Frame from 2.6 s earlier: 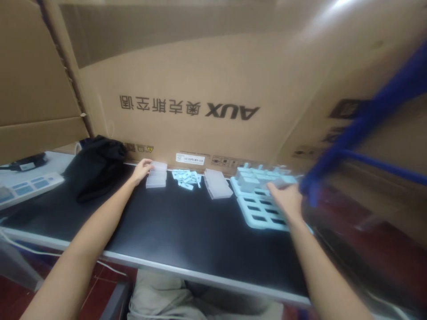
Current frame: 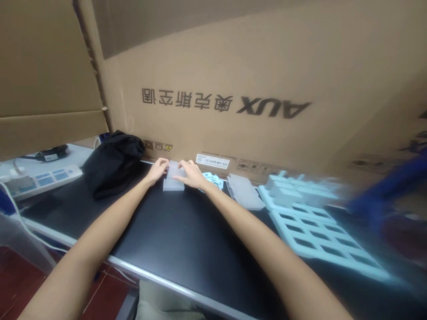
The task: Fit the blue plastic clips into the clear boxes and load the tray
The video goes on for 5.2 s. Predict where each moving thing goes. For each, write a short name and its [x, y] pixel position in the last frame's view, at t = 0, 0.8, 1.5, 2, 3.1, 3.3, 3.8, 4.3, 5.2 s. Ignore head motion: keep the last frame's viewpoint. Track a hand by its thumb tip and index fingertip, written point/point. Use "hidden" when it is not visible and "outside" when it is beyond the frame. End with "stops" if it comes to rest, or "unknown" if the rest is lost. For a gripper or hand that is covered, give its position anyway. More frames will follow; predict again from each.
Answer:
clear plastic box: hidden hidden hidden [281, 192] [292, 189] [267, 191] [259, 190] [215, 171] [171, 175]
blue plastic clip: hidden hidden hidden [281, 184] [289, 180] [264, 182] [257, 182] [210, 171] hidden
left hand: [169, 162]/[169, 163] [171, 166]/[172, 163] [156, 152]/[161, 157] [153, 146]/[156, 150] [239, 185]/[240, 178] [259, 176]/[253, 165] [222, 164]/[219, 173] [195, 155]/[194, 158] [166, 193]/[167, 169]
right hand: [174, 177]/[178, 170] [173, 189]/[177, 181] [294, 168]/[307, 166] [270, 194]/[285, 207] [280, 187]/[295, 191] [258, 194]/[267, 188] [250, 188]/[260, 181] [212, 176]/[219, 167] [171, 184]/[173, 177]

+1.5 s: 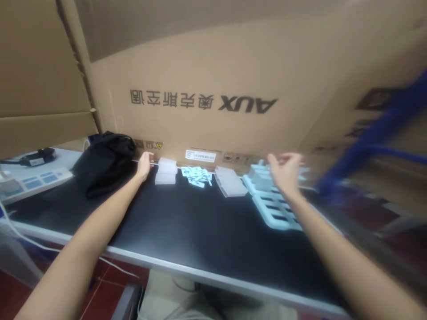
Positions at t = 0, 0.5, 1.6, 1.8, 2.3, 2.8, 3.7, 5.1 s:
clear plastic box: hidden [260, 180] [268, 176] [248, 179] [241, 178] [203, 165] [162, 171] [165, 171]
blue plastic clip: hidden [260, 172] [266, 168] [246, 172] [239, 171] [199, 166] hidden hidden
left hand: [147, 151]/[152, 156] [143, 145]/[147, 149] [223, 174]/[224, 169] [239, 165]/[234, 156] [208, 158]/[206, 166] [183, 151]/[183, 154] [158, 189]/[159, 166] [166, 158]/[165, 153]
right hand: [267, 156]/[278, 154] [252, 182]/[265, 192] [259, 175]/[271, 178] [240, 182]/[248, 176] [234, 177]/[242, 171] [201, 170]/[206, 162] [162, 179]/[165, 173] [282, 185]/[289, 185]

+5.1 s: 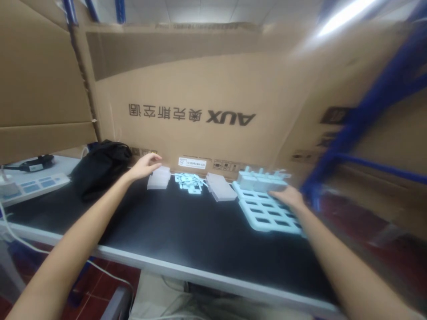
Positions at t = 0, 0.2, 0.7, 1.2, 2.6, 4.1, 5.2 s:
clear plastic box: [278, 188] [278, 188] [264, 176] [250, 164] [183, 165] [162, 168] hidden
clear plastic box: hidden hidden hidden hidden hidden [273, 186] [227, 181]
blue plastic clip: hidden hidden hidden hidden hidden [274, 178] [225, 174]
left hand: [161, 164]/[160, 160] [179, 175]/[180, 171] [197, 203]/[197, 201] [198, 204]/[196, 201] [160, 176]/[152, 170] [142, 168]/[145, 168] [227, 169]/[222, 166]

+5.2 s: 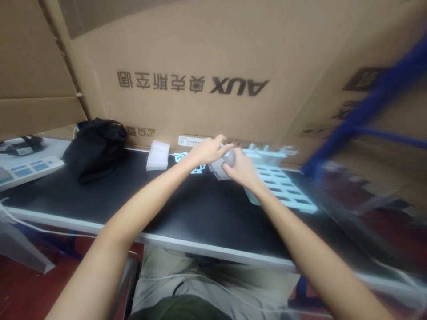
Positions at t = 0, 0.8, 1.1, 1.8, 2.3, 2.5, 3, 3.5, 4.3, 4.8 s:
clear plastic box: [230, 158] [216, 166] [205, 163] [156, 153] [157, 155] [157, 155] [157, 155] hidden hidden hidden
blue plastic clip: [228, 151] [209, 163] hidden hidden hidden hidden hidden hidden hidden hidden
clear plastic box: hidden hidden hidden hidden hidden [249, 161] [248, 159] [251, 157] [208, 154] [205, 145]
blue plastic clip: hidden hidden hidden hidden hidden [249, 153] [249, 152] [251, 150] [201, 155] [202, 146]
left hand: [230, 145]/[225, 143] [189, 154]/[189, 153] [159, 151]/[159, 151] [156, 174]/[149, 143] [155, 174]/[152, 147] [155, 173]/[151, 147] [155, 173]/[150, 147] [151, 157]/[149, 143] [154, 156]/[157, 155] [154, 156]/[156, 159]
right hand: [222, 163]/[228, 156] [210, 171]/[217, 160] [201, 167]/[209, 159] [158, 155]/[159, 148] [244, 138]/[251, 130] [261, 155]/[266, 156] [239, 161]/[249, 168] [244, 156]/[254, 156] [201, 158]/[206, 146] [199, 151]/[203, 137]

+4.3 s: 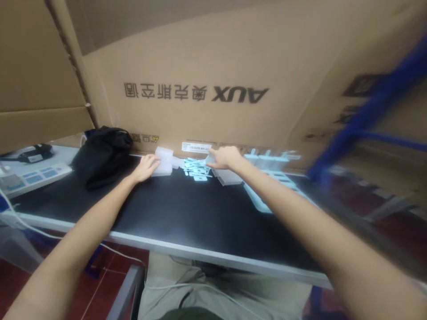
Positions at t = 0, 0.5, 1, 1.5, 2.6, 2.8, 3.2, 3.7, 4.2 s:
clear plastic box: [211, 159] [209, 151] [197, 155] [176, 160] [167, 155] [173, 149] [165, 169] [162, 163] [159, 163]
blue plastic clip: [206, 161] [206, 152] hidden hidden hidden hidden hidden hidden hidden
left hand: [159, 162]/[161, 161] [159, 162]/[160, 165] [158, 162]/[159, 162] [153, 154]/[157, 161] [155, 155]/[156, 155] [155, 157]/[156, 155] [154, 155]/[155, 153] [151, 147]/[159, 148] [143, 145]/[153, 144]
right hand: [206, 164]/[210, 152] [203, 157]/[206, 143] [194, 164]/[199, 154] [176, 171]/[177, 158] [169, 165]/[170, 156] [171, 160]/[173, 156] [165, 178]/[166, 168] [157, 170]/[163, 157] [155, 167]/[162, 155]

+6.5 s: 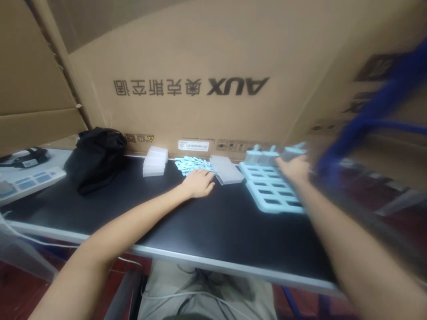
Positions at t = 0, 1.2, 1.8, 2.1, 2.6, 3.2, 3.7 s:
clear plastic box: hidden [208, 148] [195, 149] [208, 144] [217, 155] [215, 158] [217, 161]
left hand: [214, 184]/[211, 182] [206, 178]/[198, 172] [206, 190]/[202, 180] [207, 190]/[204, 181] [213, 193]/[211, 184] [210, 188]/[204, 180] [204, 183]/[199, 176]

